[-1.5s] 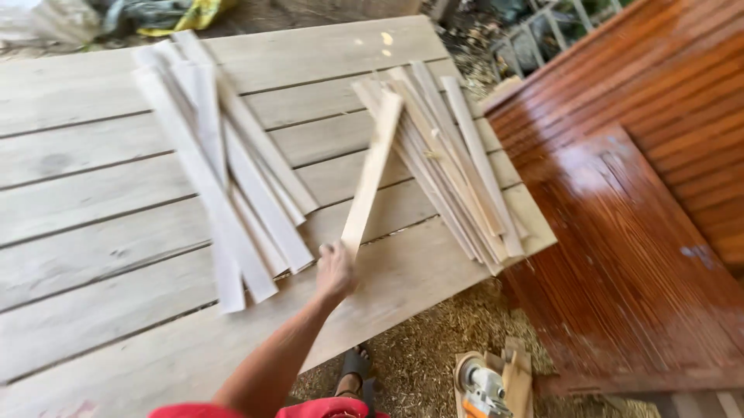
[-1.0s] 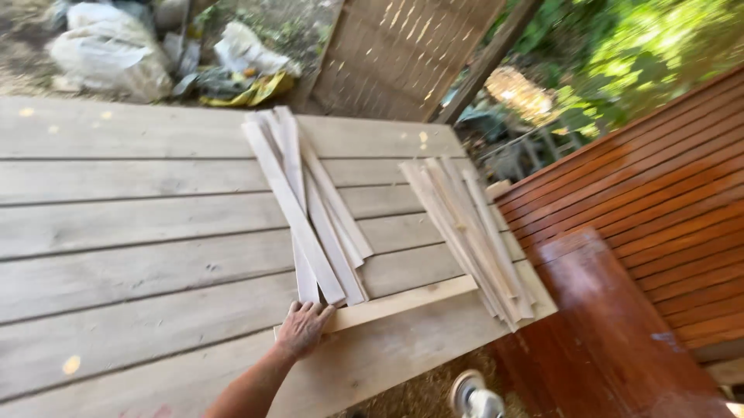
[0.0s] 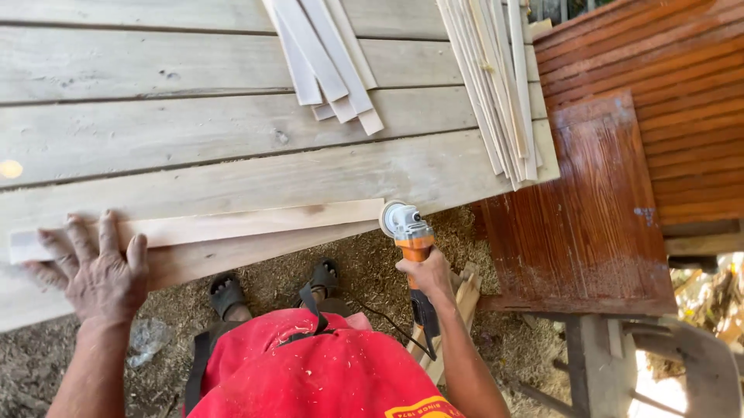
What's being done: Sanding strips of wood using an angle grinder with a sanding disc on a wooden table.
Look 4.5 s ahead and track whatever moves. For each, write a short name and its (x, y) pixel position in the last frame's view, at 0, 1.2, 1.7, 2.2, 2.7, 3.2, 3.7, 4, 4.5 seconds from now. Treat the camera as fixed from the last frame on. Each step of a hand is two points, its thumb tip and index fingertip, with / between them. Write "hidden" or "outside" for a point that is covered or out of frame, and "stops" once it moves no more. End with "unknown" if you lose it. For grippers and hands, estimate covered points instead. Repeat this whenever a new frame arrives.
orange angle grinder: (414, 242) (373, 239) (403, 237) (401, 235) (298, 242) (211, 253) (150, 260) (124, 266) (136, 265)
thin pale wood strip: (200, 229) (184, 234) (218, 221) (203, 233) (187, 246) (154, 256) (141, 264) (165, 265) (165, 265)
left hand: (141, 244)/(103, 217) (126, 241)/(107, 227) (105, 231)/(93, 221) unknown
right hand: (403, 266)/(417, 256) (365, 266)/(380, 243) (392, 261)/(405, 248) (389, 259)/(403, 248) (298, 274)/(311, 240) (221, 286)/(225, 245) (171, 295)/(169, 251) (148, 299)/(146, 256) (157, 297)/(155, 255)

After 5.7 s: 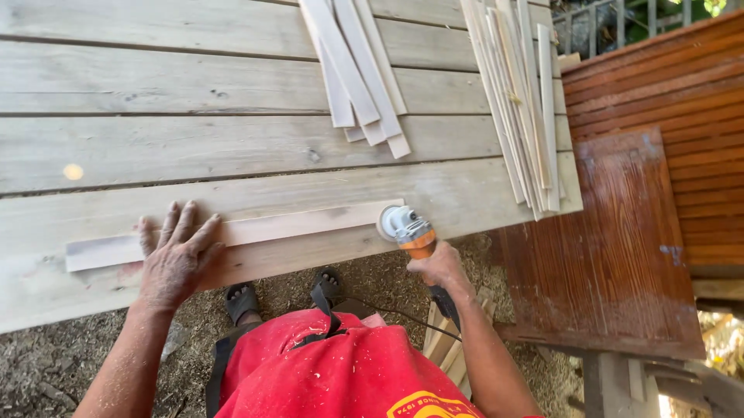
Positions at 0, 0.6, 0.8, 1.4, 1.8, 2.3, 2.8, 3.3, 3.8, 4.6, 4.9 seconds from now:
orange angle grinder: (416, 239) (401, 233) (352, 237) (207, 272) (349, 240) (485, 251) (432, 249) (278, 268) (383, 246) (434, 237) (430, 238)
thin pale wood strip: (238, 232) (210, 242) (192, 254) (162, 255) (179, 260) (259, 246) (243, 245) (206, 248) (216, 245) (239, 238) (232, 239)
left hand: (222, 245)/(217, 215) (150, 277)/(116, 247) (119, 284)/(103, 260) (105, 279)/(88, 255) (118, 284)/(101, 255) (215, 264)/(199, 249) (163, 247)/(118, 225) (164, 258)/(121, 233) (168, 258)/(123, 234) (165, 253)/(120, 232) (164, 253)/(120, 233)
right hand: (411, 267)/(423, 249) (390, 261)/(405, 248) (348, 269)/(362, 245) (222, 304)/(227, 260) (343, 276)/(355, 245) (462, 263)/(465, 260) (415, 263)/(431, 257) (288, 297)/(301, 263) (375, 273)/(391, 258) (419, 257)/(431, 251) (415, 258)/(428, 253)

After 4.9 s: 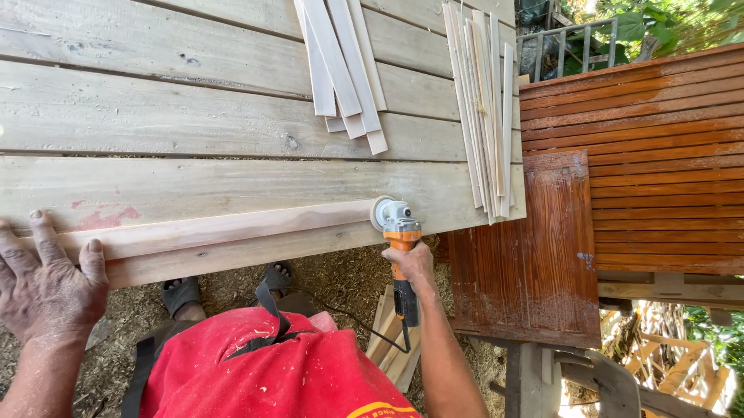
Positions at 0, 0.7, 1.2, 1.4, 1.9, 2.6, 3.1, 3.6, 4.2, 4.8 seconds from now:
orange angle grinder: (401, 235) (337, 252) (392, 242) (407, 237) (338, 225) (302, 235) (407, 228) (459, 306) (397, 259) (287, 261)
thin pale wood strip: (194, 232) (192, 232) (196, 230) (195, 229) (206, 232) (201, 220) (230, 220) (253, 224) (158, 231) (206, 257)
left hand: (93, 243)/(29, 214) (95, 243)/(31, 212) (97, 243)/(32, 212) (97, 242)/(31, 211) (98, 245)/(44, 212) (82, 237)/(37, 207) (106, 235)/(55, 207) (246, 220)/(251, 201) (161, 239)/(170, 267) (152, 265)/(65, 238)
right hand: (386, 255)/(398, 249) (328, 283)/(342, 256) (379, 265)/(393, 253) (391, 257)/(403, 252) (333, 255)/(346, 240) (302, 267)/(314, 237) (391, 250)/(402, 245) (445, 311)/(436, 301) (374, 283)/(380, 268) (294, 298)/(304, 255)

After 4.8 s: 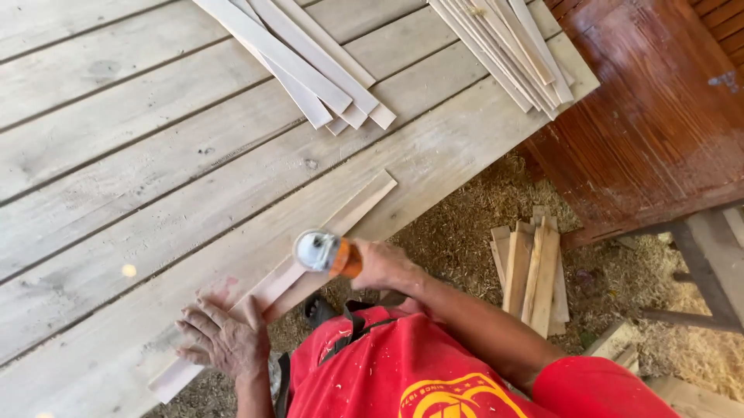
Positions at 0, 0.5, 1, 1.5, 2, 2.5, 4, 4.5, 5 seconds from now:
orange angle grinder: (338, 255) (383, 211) (408, 191) (431, 196) (382, 230) (350, 243) (528, 319) (536, 308) (542, 297)
thin pale wood strip: (532, 31) (532, 31) (532, 31) (532, 31) (532, 31) (532, 31) (532, 31) (600, 20) outside
left hand: (247, 297)/(193, 300) (260, 293)/(193, 298) (259, 296)/(191, 302) (259, 296)/(193, 302) (255, 299)/(195, 305) (260, 311)/(224, 294) (481, 102)/(475, 105) (522, 144)/(532, 140) outside/(449, 3)
right hand: (355, 283)/(352, 245) (395, 242)/(395, 209) (417, 220)/(419, 196) (431, 225)/(438, 206) (395, 258)/(398, 232) (370, 269)/(365, 238) (513, 328)/(511, 331) unknown

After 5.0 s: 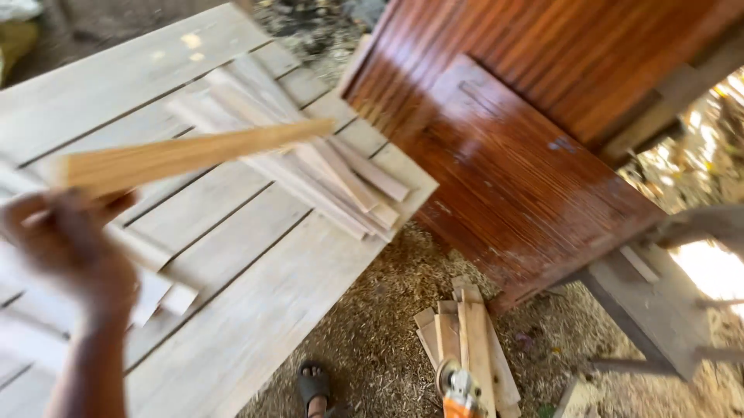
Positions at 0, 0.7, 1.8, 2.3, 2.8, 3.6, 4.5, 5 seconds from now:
orange angle grinder: (462, 403) (330, 330) outside (259, 361) (309, 316) outside (266, 366) (316, 316)
thin pale wood strip: (203, 149) outside outside outside outside outside outside outside
left hand: (65, 197)/(71, 200) outside outside outside outside outside outside outside
right hand: (443, 408)/(449, 397) (324, 368)/(338, 348) outside (266, 401)/(277, 356) (308, 356)/(321, 330) outside (275, 407)/(281, 362) (313, 354)/(330, 328)

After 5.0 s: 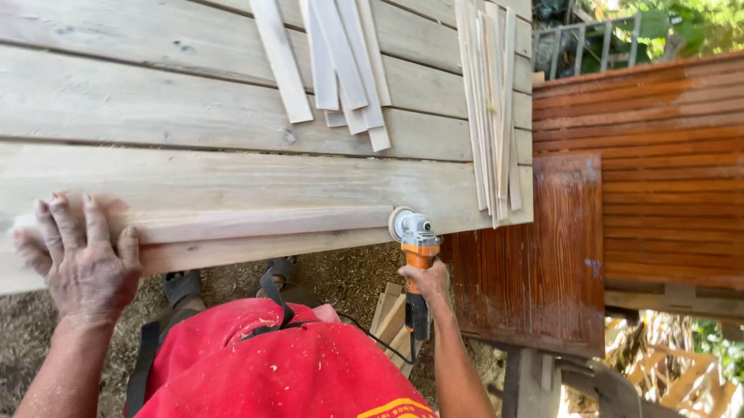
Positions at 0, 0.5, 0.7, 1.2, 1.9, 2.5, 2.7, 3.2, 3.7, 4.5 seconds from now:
orange angle grinder: (420, 247) (329, 236) (318, 235) (246, 233) (265, 224) (417, 243) (434, 248) (327, 232) (172, 230) (463, 281)
thin pale wood strip: (212, 225) (201, 215) (212, 217) (187, 221) (226, 219) (228, 212) (227, 210) (224, 208) (235, 221) (243, 208)
left hand: (121, 225)/(70, 196) (27, 245)/(4, 224) (50, 239)/(23, 220) (53, 227)/(45, 215) (55, 217)/(51, 227) (44, 224)/(38, 223) (44, 228)/(31, 220) (64, 212)/(62, 201) (59, 217)/(59, 192) (206, 215)/(198, 184)
right hand: (402, 269)/(414, 262) (321, 268)/(338, 240) (307, 267)/(323, 238) (246, 270)/(256, 232) (267, 265)/(276, 222) (403, 268)/(416, 256) (415, 266)/(428, 257) (324, 270)/(339, 237) (193, 268)/(190, 215) (439, 286)/(442, 285)

